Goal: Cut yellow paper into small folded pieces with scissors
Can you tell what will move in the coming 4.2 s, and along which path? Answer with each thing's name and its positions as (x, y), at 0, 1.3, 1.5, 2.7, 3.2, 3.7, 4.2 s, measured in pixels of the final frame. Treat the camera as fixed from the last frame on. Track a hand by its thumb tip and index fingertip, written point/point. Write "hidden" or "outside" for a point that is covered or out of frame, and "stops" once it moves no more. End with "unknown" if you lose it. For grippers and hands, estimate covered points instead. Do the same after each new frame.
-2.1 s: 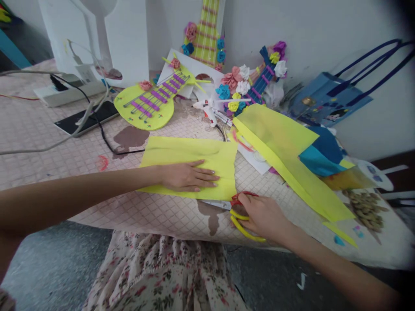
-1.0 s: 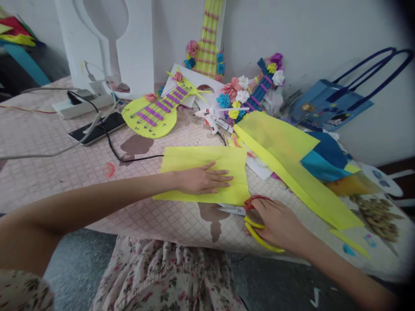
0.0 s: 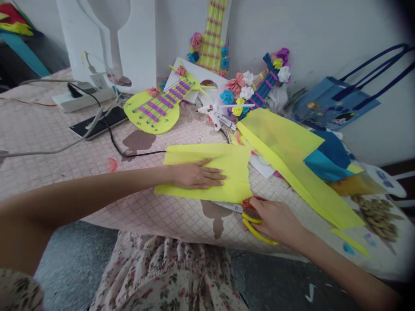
red and yellow scissors: (245, 212) (234, 208) (232, 208) (226, 208) (229, 209) (219, 207) (220, 207)
right hand: (247, 219)/(249, 207) (236, 214)/(239, 203) (236, 215)/(237, 203) (226, 216)/(231, 204) (231, 217)/(235, 205) (220, 214)/(225, 202) (220, 216)/(226, 203)

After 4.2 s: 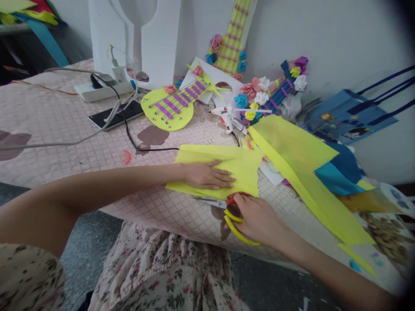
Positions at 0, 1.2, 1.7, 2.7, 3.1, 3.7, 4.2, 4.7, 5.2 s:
red and yellow scissors: (228, 209) (217, 206) (217, 207) (210, 206) (204, 204) (202, 203) (202, 216) (266, 187) (238, 146)
left hand: (218, 191)/(237, 190) (219, 190)/(236, 190) (218, 191)/(236, 191) (219, 189)/(237, 188) (219, 187)/(237, 183) (218, 187)/(236, 183) (221, 183)/(238, 178) (215, 181)/(219, 173) (214, 184)/(217, 178)
right hand: (229, 218)/(235, 206) (216, 213)/(224, 202) (218, 214)/(225, 203) (209, 217)/(218, 203) (206, 213)/(214, 202) (205, 212)/(212, 201) (207, 223)/(211, 212) (262, 191)/(267, 185) (240, 152)/(241, 145)

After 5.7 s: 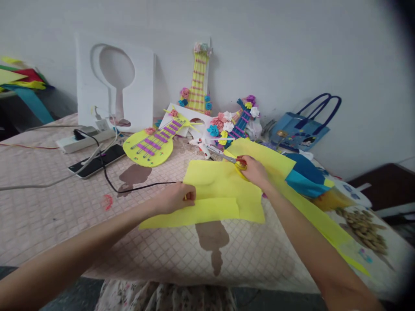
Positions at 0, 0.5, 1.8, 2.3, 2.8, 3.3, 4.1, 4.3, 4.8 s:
red and yellow scissors: (236, 162) (243, 167) (248, 170) (243, 174) (242, 175) (242, 175) (240, 176) stops
folded yellow paper sheet: (224, 186) (224, 186) (208, 212) (202, 203) (199, 204) (199, 203) (200, 205) (200, 204) (188, 203)
yellow paper strip: (191, 213) (145, 158) (149, 152) stops
left hand: (192, 204)/(191, 204) (156, 145)/(153, 146) (174, 232)/(171, 241) (176, 186)/(178, 185) (209, 272)/(224, 231) (208, 256)/(218, 226) (174, 191)/(172, 189) (171, 194)/(168, 193) (160, 193)/(161, 190)
right hand: (241, 167)/(238, 161) (244, 171)/(243, 165) (246, 175)/(247, 168) (242, 178)/(243, 172) (240, 179)/(241, 173) (240, 179)/(241, 174) (233, 182)/(239, 172) stops

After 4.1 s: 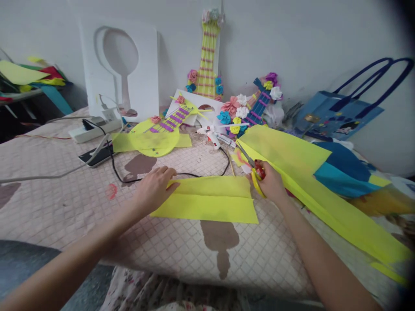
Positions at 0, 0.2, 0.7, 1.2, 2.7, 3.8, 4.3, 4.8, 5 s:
red and yellow scissors: (254, 168) (253, 169) (251, 171) (263, 201) (269, 230) (271, 232) stops
folded yellow paper sheet: (205, 199) (205, 198) (192, 197) (189, 195) stops
left hand: (177, 183)/(175, 180) (174, 186)/(172, 185) (162, 184)/(164, 182) (192, 187)/(192, 182) (223, 218)/(245, 230) (220, 224)/(242, 218) stops
right hand: (245, 175)/(253, 164) (246, 176)/(253, 164) (246, 176)/(250, 166) (260, 209)/(262, 195) (269, 239)/(270, 224) (274, 241)/(276, 226) (275, 240)/(278, 229) (279, 241)/(283, 233) (278, 242)/(281, 231)

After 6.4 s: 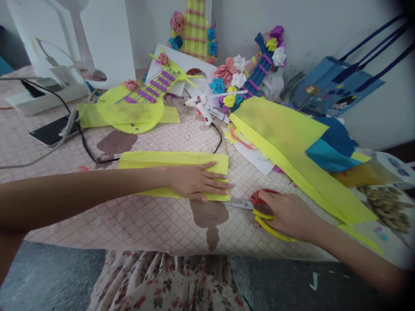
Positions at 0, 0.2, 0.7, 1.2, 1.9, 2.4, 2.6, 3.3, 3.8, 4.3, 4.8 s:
red and yellow scissors: (255, 208) (256, 209) (252, 209) (253, 208) (247, 208) (248, 209) (244, 208) stops
left hand: (208, 203)/(232, 199) (208, 202)/(232, 197) (209, 201)/(232, 199) (205, 194)/(229, 185) (200, 195)/(222, 188) (200, 195)/(222, 190) (200, 194)/(222, 189) (201, 195)/(221, 190) (208, 193)/(227, 187) (201, 190)/(222, 184) (201, 189)/(222, 184)
right hand: (255, 216)/(262, 205) (258, 215)/(264, 206) (251, 218)/(257, 204) (253, 219)/(259, 205) (248, 216)/(254, 204) (249, 219)/(255, 206) (244, 217)/(249, 202) (241, 217)/(247, 202) (246, 214)/(250, 200) stops

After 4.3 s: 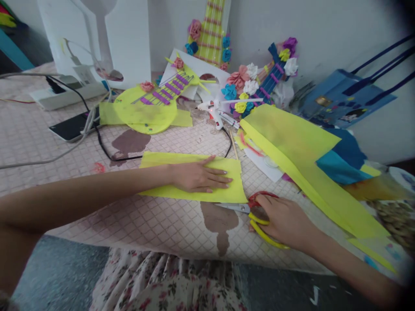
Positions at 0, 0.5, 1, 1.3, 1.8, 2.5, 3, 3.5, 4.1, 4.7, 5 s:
red and yellow scissors: (251, 212) (253, 212) (247, 211) (248, 212) (242, 210) (239, 211) (237, 211) (233, 210) (227, 209) (223, 208) (224, 209)
right hand: (252, 220)/(257, 207) (253, 220)/(260, 207) (247, 220)/(253, 206) (249, 221)/(255, 207) (242, 218)/(247, 204) (240, 216)/(243, 204) (238, 218)/(243, 206) (233, 219)/(239, 205) (226, 220)/(234, 206) stops

